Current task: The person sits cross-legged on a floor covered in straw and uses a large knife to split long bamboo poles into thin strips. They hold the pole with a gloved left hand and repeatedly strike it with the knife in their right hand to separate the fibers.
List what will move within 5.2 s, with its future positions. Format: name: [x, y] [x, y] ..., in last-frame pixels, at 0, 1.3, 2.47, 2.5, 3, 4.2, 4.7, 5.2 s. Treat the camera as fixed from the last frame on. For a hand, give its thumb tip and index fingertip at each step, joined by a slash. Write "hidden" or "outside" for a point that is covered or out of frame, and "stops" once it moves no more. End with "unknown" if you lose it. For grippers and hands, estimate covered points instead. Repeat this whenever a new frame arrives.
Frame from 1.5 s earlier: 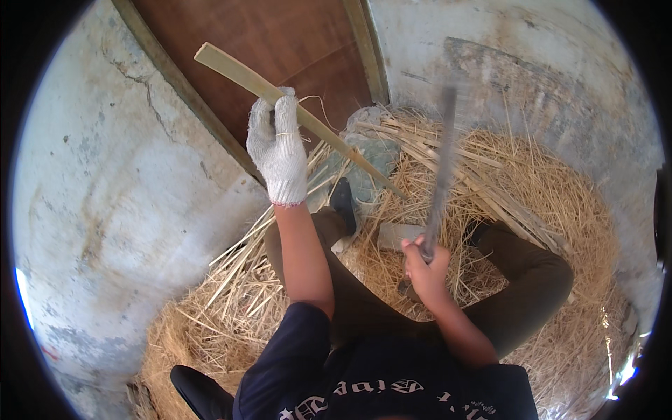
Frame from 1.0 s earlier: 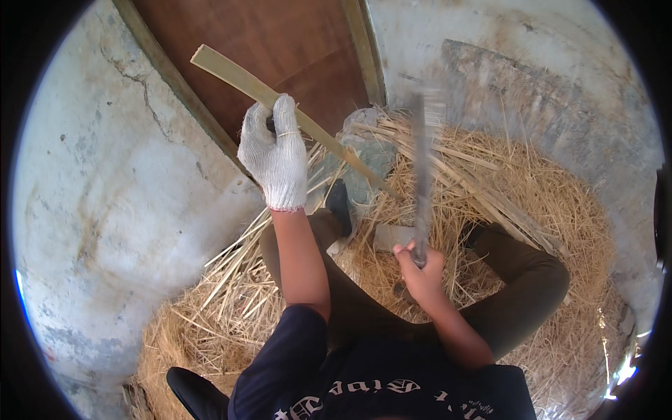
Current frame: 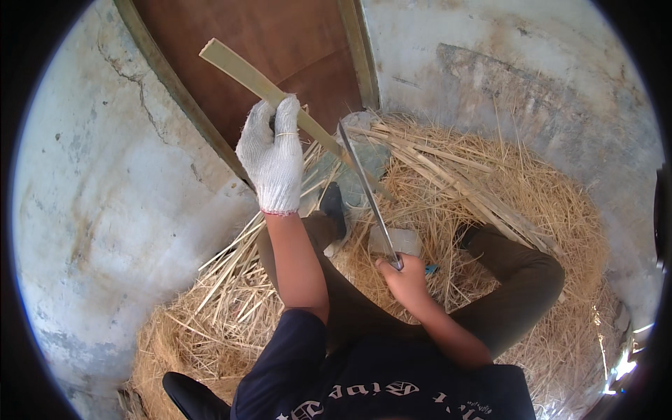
long flat bamboo strip: [308, 123] [302, 120] [319, 110] [326, 111] [327, 113] [331, 122] stops
large steel machete knife: [372, 199] [455, 184] [499, 240] [475, 215] [510, 228] [391, 193] [383, 194] [379, 196]
left hand: [290, 100]/[289, 102] [277, 103]/[283, 98] [306, 101]/[312, 98] [310, 101]/[315, 99] [314, 103]/[320, 99] [317, 102]/[311, 100] [316, 100]/[308, 103] [308, 100]/[304, 101]
right hand: [382, 260]/[391, 272] [395, 249]/[399, 260] [400, 254]/[399, 264] [397, 253]/[397, 263] [412, 246]/[416, 258] [389, 259]/[399, 267] [390, 253]/[398, 266] [388, 255]/[391, 263]

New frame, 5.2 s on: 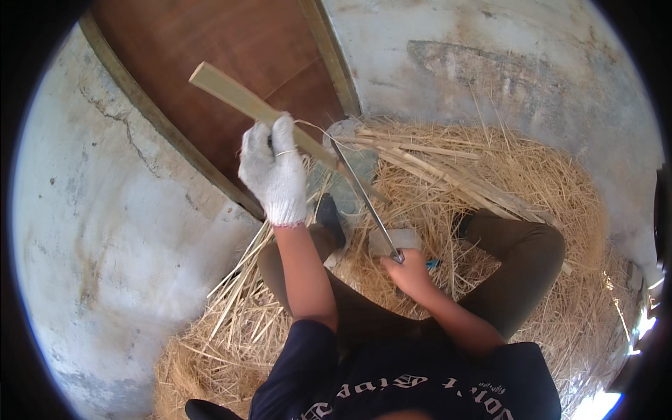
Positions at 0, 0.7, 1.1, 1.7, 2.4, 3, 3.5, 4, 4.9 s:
long flat bamboo strip: [304, 141] [286, 152] [287, 146] [290, 154] [292, 144] [300, 138] [287, 149] [287, 147] [277, 151]
large steel machete knife: [369, 203] [403, 188] [356, 209] [364, 194] [466, 203] [495, 205] [472, 205] [471, 217] [402, 188]
left hand: [283, 122]/[280, 123] [258, 134]/[265, 128] [259, 128]/[267, 122] [268, 131]/[264, 124] [268, 131]/[260, 126] [284, 127]/[275, 126] [264, 129]/[257, 131] [268, 131]/[259, 131] [256, 140]/[260, 129]
right hand: [385, 258]/[390, 266] [397, 247]/[404, 258] [377, 265]/[386, 271] [380, 258]/[390, 268] [394, 248]/[397, 262] [401, 249]/[408, 261] [394, 253]/[398, 265] [388, 256]/[397, 270] [386, 260]/[397, 272]

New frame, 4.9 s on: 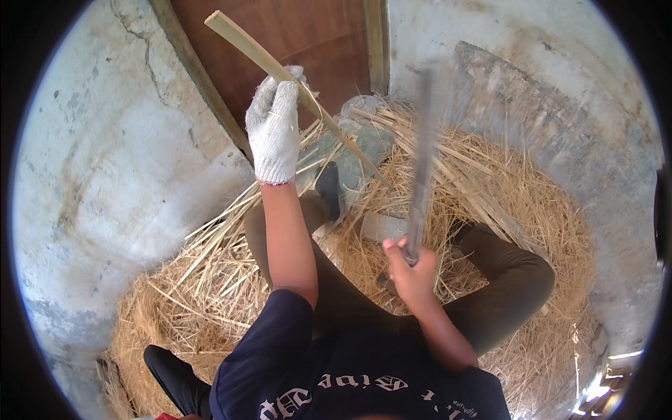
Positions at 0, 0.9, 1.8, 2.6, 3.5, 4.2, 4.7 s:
long flat bamboo strip: [309, 102] [326, 103] [322, 110] [322, 102] [331, 98] [358, 112] [362, 105]
large steel machete knife: [422, 178] [381, 183] [373, 183] [499, 194] [385, 185] [399, 191] [440, 204]
left hand: [290, 84]/[296, 74] [315, 79]/[311, 71] [308, 99]/[316, 89] [311, 87]/[318, 80] [319, 82]/[322, 72] [352, 82]/[347, 69] [352, 82]/[345, 71]
right hand: [386, 246]/[394, 261] [381, 247]/[388, 261] [379, 253]/[391, 269] [406, 248]/[411, 257] [390, 252]/[398, 262] [394, 240]/[400, 253] [406, 227]/[412, 237]

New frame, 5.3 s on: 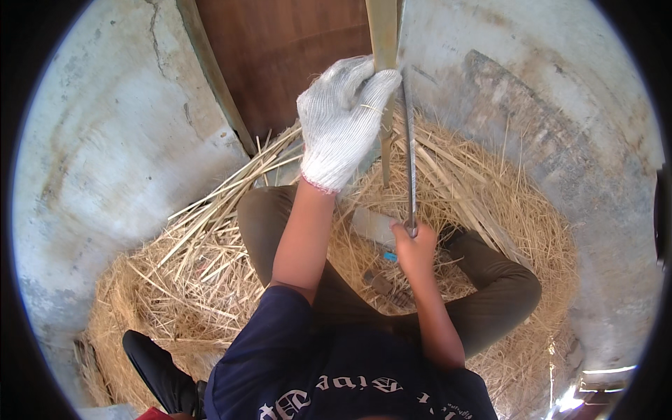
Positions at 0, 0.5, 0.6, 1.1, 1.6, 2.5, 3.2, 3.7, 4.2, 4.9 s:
long flat bamboo strip: [385, 58] [361, 94] [361, 91] [366, 95] [318, 75] [361, 103] [340, 107] [311, 91] [321, 105] [341, 131]
large steel machete knife: [411, 163] [388, 176] [388, 175] [384, 172] [368, 187] [383, 210] [364, 219] [377, 223] [396, 206] [433, 220]
left hand: [390, 78]/[382, 63] [362, 65]/[353, 54] [360, 63]/[351, 53] [358, 54]/[355, 49] [315, 80]/[349, 97] [331, 3]/[352, 27] [312, 4]/[321, 41] [262, 10]/[273, 9] unknown
right hand: [394, 224]/[401, 240] [377, 230]/[384, 243] [378, 227]/[387, 242] [381, 222]/[388, 232] [373, 220]/[377, 227] [382, 255]/[385, 267] [377, 269]/[380, 275] [384, 274]/[388, 283] [390, 269]/[393, 278] [392, 260]/[396, 270]

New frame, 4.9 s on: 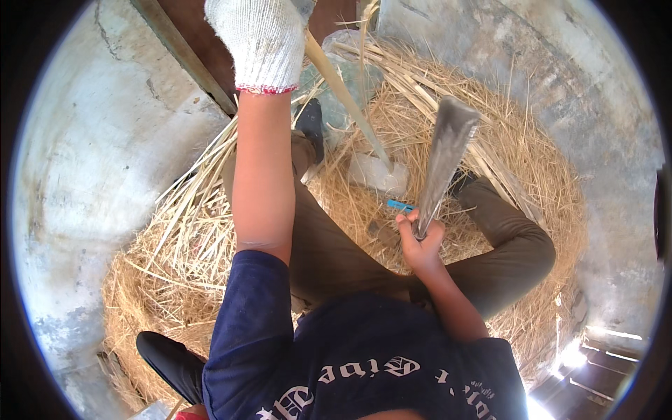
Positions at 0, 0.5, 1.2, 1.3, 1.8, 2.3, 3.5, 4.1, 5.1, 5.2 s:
long flat bamboo strip: [328, 71] [329, 59] [335, 67] [332, 66] [335, 62] [265, 123] [325, 48] [303, 52] [406, 59] [386, 50]
large steel machete knife: [442, 168] [390, 168] [394, 182] [393, 179] [371, 155] [395, 160] [475, 182] [454, 142] [449, 125] [485, 121]
right hand: [399, 216]/[405, 226] [387, 224]/[396, 233] [395, 221]/[403, 227] [391, 222]/[399, 231] [387, 213]/[391, 217] [384, 213]/[382, 219] [464, 184]/[471, 195] [441, 193]/[450, 209] [436, 194]/[441, 208] [438, 193]/[442, 211]

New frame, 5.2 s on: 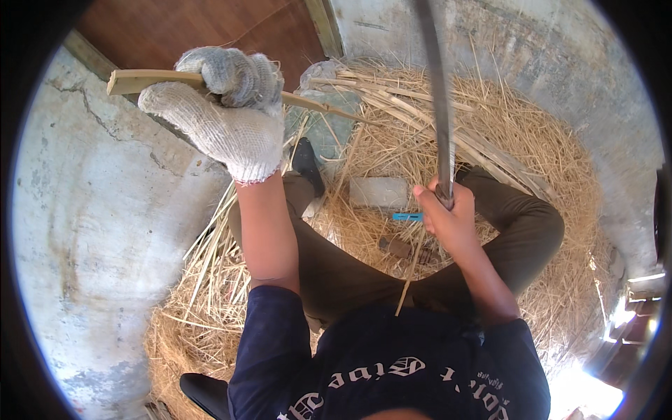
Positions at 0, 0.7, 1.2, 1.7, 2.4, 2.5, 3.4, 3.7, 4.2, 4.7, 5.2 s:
long flat bamboo strip: [287, 99] [276, 106] [218, 85] [187, 83] [265, 109] [266, 107] [258, 108] [263, 107] [279, 105] [278, 104] [267, 106]
large steel machete knife: [441, 110] [500, 158] [403, 143] [365, 149] [405, 141] [504, 197] [461, 173] [397, 139] [385, 142] [380, 137] [421, 125]
left hand: [130, 121]/[220, 87] [151, 106]/[226, 82] [138, 79]/[184, 52] [191, 69]/[205, 64] [174, 81]/[189, 77] [176, 82]/[192, 78] [148, 104]/[188, 95] [157, 91]/[201, 90] [177, 89]/[211, 81] [173, 88]/[212, 81] [157, 92]/[195, 91]
right hand: [417, 192]/[426, 208] [394, 199]/[404, 217] [392, 199]/[401, 208] [380, 211]/[388, 223] [385, 209]/[394, 223] [387, 211]/[392, 226] [380, 218]/[390, 232] [384, 216]/[394, 227] [382, 213]/[389, 224] [388, 210]/[397, 221] [388, 209]/[398, 221]

